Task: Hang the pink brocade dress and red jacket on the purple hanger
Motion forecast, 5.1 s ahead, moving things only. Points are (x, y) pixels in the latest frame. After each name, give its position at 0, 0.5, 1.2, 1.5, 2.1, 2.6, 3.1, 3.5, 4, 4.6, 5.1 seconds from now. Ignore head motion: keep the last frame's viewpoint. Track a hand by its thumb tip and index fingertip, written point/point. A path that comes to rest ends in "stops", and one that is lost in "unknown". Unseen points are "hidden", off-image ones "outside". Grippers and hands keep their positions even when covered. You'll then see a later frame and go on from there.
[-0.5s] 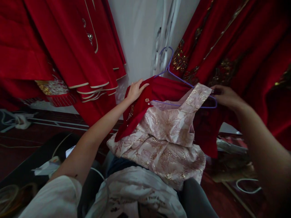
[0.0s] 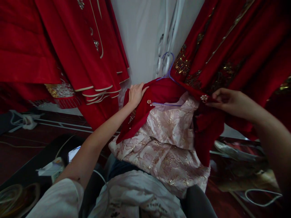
pink brocade dress: (164, 144) (162, 162) stops
red jacket: (161, 94) (164, 95) (167, 103) (167, 96) (173, 116) (171, 101) (172, 115) (167, 118) (165, 119) stops
left hand: (149, 88)/(145, 88) (150, 88)/(146, 89) (155, 98)/(153, 90) (182, 120)/(179, 115) (173, 111)/(177, 109) (159, 106)/(155, 103) (149, 106)/(147, 101) (164, 109)/(163, 103) (160, 104)/(156, 102) (163, 105)/(161, 103) (163, 106)/(163, 103)
right hand: (208, 102)/(216, 98) (199, 112)/(194, 110) (174, 131)/(177, 119) (217, 129)/(218, 124) (196, 117)/(197, 111) (181, 109)/(188, 100) (180, 111)/(181, 105) (173, 109)/(173, 106) (167, 106)/(166, 103) (166, 103)/(164, 100) (165, 105)/(164, 99)

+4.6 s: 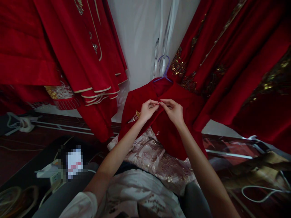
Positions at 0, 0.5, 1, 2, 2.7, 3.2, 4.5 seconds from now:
red jacket: (162, 118) (162, 118) (163, 118) (162, 111) (163, 112) (162, 111) (161, 110)
left hand: (160, 105)/(158, 104) (160, 106)/(160, 103) (160, 106)/(162, 104) (142, 119)/(143, 115) (151, 115)/(158, 117) (159, 121)/(159, 116) (139, 115)/(137, 111)
right hand: (162, 103)/(161, 100) (162, 105)/(161, 100) (162, 106)/(163, 101) (170, 123)/(169, 123) (164, 122)/(163, 117) (162, 124)/(165, 118) (152, 118)/(152, 109)

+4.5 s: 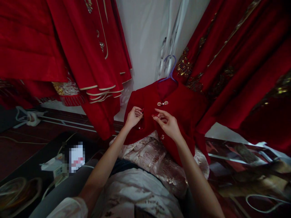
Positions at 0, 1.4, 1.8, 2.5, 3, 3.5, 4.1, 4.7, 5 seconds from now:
left hand: (142, 115)/(140, 110) (146, 113)/(146, 111) (142, 122)/(141, 122) (144, 134)/(146, 131) (146, 132)/(145, 130) (145, 132)/(145, 130) (139, 128)/(140, 124) (147, 132)/(146, 131) (148, 131)/(147, 131)
right hand: (155, 118)/(156, 109) (149, 111)/(148, 106) (159, 122)/(157, 121) (155, 136)/(157, 129) (147, 131)/(148, 128) (148, 129)/(148, 128) (156, 124)/(155, 124) (156, 127)/(154, 127) (157, 127)/(156, 127)

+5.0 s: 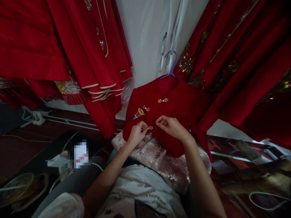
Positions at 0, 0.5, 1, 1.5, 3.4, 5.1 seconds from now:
pink brocade dress: (158, 157) (158, 157) (158, 157) (158, 157) (166, 142) (166, 146)
red jacket: (166, 111) (168, 110) (168, 110) (170, 111) (173, 93) (204, 142)
left hand: (149, 129)/(148, 128) (146, 109)/(148, 107) (149, 110)/(149, 110) (166, 102)/(166, 101) unknown
right hand: (158, 124)/(157, 124) (164, 121)/(163, 121) (166, 121)/(165, 121) (168, 120)/(166, 121) (203, 86)/(206, 94) (221, 109)/(220, 111)

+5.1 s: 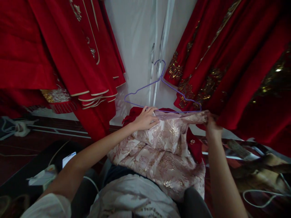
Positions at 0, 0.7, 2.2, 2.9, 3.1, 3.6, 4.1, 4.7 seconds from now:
pink brocade dress: (160, 151) (163, 152) (156, 150) (156, 147) (156, 147) (158, 149) (158, 147) (150, 161)
red jacket: (193, 144) (193, 144) (193, 144) (195, 148) (118, 120) (129, 114) (145, 96) (150, 96)
left hand: (159, 122)/(158, 121) (164, 123)/(161, 123) (133, 96)/(134, 95) (128, 119)/(128, 121) (121, 101)/(123, 105) (144, 84)/(142, 89) (144, 106)/(144, 106) (146, 99)/(143, 98)
right hand: (209, 112)/(208, 114) (189, 95)/(190, 94) (188, 93)/(191, 96) (183, 95)/(188, 97) (183, 95)/(187, 98) (185, 95)/(187, 98) (173, 93)/(178, 102) (169, 98)/(172, 96)

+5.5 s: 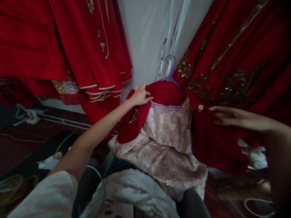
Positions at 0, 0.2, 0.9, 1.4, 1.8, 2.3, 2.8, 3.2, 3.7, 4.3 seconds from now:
red jacket: (166, 96) (169, 99) (165, 97) (168, 98) (164, 119) (163, 119) (164, 120) (165, 118) stops
left hand: (153, 98)/(149, 98) (153, 99)/(149, 99) (153, 101)/(149, 100) (151, 104)/(149, 102) (161, 110)/(162, 106) (160, 110)/(160, 107) (163, 110)/(163, 108) (163, 110)/(164, 108) (161, 110)/(165, 109) (151, 113)/(160, 118)
right hand: (214, 119)/(206, 109) (189, 110)/(191, 102) (175, 108)/(178, 95) (185, 108)/(187, 105) (164, 109)/(168, 106) (167, 110)/(167, 105) (167, 107)/(167, 104) (166, 108)/(168, 104) (161, 121)/(168, 103) (174, 129)/(167, 120)

